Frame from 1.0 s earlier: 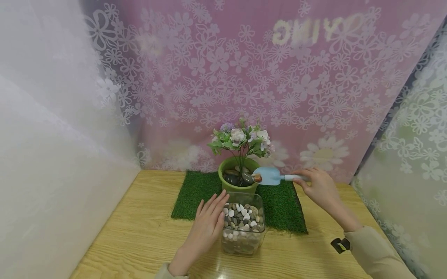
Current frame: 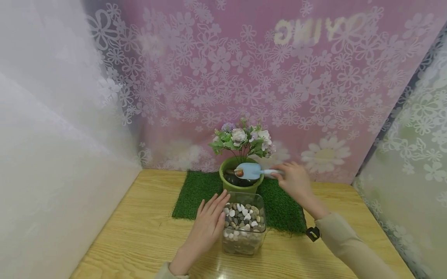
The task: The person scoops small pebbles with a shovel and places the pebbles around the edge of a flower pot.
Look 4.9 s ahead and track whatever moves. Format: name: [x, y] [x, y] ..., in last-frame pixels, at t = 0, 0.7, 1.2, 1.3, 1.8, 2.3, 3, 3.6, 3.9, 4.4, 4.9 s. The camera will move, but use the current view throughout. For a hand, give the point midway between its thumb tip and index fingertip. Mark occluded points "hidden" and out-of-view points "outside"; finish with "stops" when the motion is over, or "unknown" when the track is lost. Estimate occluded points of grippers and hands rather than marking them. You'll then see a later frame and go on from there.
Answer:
light blue shovel: [254, 171] [245, 169] [243, 169] [243, 169] [251, 165] [262, 172] [273, 182] [269, 187] [259, 199] [255, 208] [252, 208]
reddish-brown pebble: [239, 173] [231, 171] [226, 171] stops
right hand: [275, 171] [262, 167] [259, 166] [260, 166] [270, 163] [285, 170] [296, 180] [291, 185] [279, 192] [270, 197] [266, 198]

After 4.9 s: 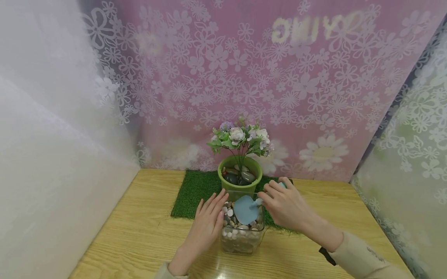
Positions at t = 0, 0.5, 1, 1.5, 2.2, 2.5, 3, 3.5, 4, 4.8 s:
right hand: [264, 197] [266, 199] [266, 198] [272, 199] [271, 197] [272, 198] [272, 192] [271, 200] stops

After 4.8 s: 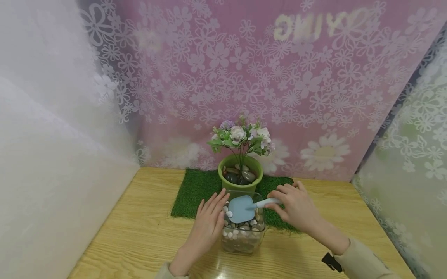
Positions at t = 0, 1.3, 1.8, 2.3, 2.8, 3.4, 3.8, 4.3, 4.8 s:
light blue shovel: [249, 208] [250, 208] [250, 208] [268, 188] [273, 174] [269, 172] [261, 171] [257, 170] [260, 166]
small white pebble: [229, 214] [230, 212] [229, 210] [247, 187] [255, 172] [250, 172] [245, 172] [242, 171] [239, 178]
right hand: [271, 202] [275, 206] [275, 207] [295, 191] [298, 177] [290, 173] [280, 169] [275, 168] [282, 166]

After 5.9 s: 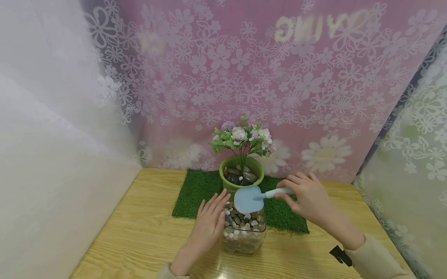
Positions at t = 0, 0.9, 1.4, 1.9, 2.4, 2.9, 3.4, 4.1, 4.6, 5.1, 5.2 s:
light blue shovel: [256, 198] [248, 214] [247, 216] [251, 212] [262, 203] [272, 184] [271, 173] [261, 175] [259, 171] [264, 167] [263, 167]
scoopful of tan and gray pebbles: hidden [228, 221] [228, 219] [232, 214] [242, 204] [253, 181] [252, 170] [246, 176] hidden hidden hidden
right hand: [279, 192] [269, 206] [267, 207] [274, 205] [287, 201] [298, 184] [294, 174] [282, 172] [278, 168] [283, 165] [282, 165]

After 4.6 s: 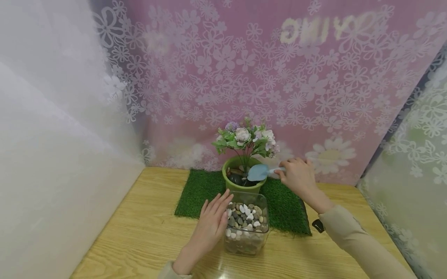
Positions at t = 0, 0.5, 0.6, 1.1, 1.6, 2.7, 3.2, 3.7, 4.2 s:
light blue shovel: [263, 172] [267, 168] [266, 168] [268, 168] [274, 173] [263, 200] [257, 211] [254, 214] [251, 217]
right hand: [281, 170] [286, 167] [285, 167] [286, 168] [299, 172] [286, 194] [276, 203] [274, 207] [272, 210]

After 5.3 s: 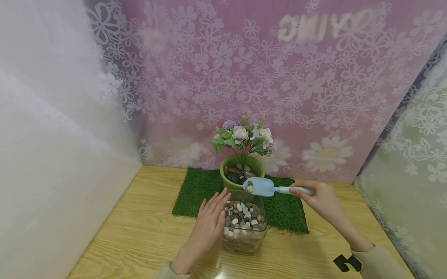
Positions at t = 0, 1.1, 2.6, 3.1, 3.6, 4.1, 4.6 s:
light blue shovel: [267, 188] [264, 170] [266, 164] [268, 181] [259, 198] [254, 208] [246, 209]
scoopful of cream and dark pebbles: [249, 187] [249, 173] hidden hidden hidden hidden hidden
right hand: [294, 188] [282, 169] [290, 163] [295, 176] [282, 188] [270, 193] [263, 197]

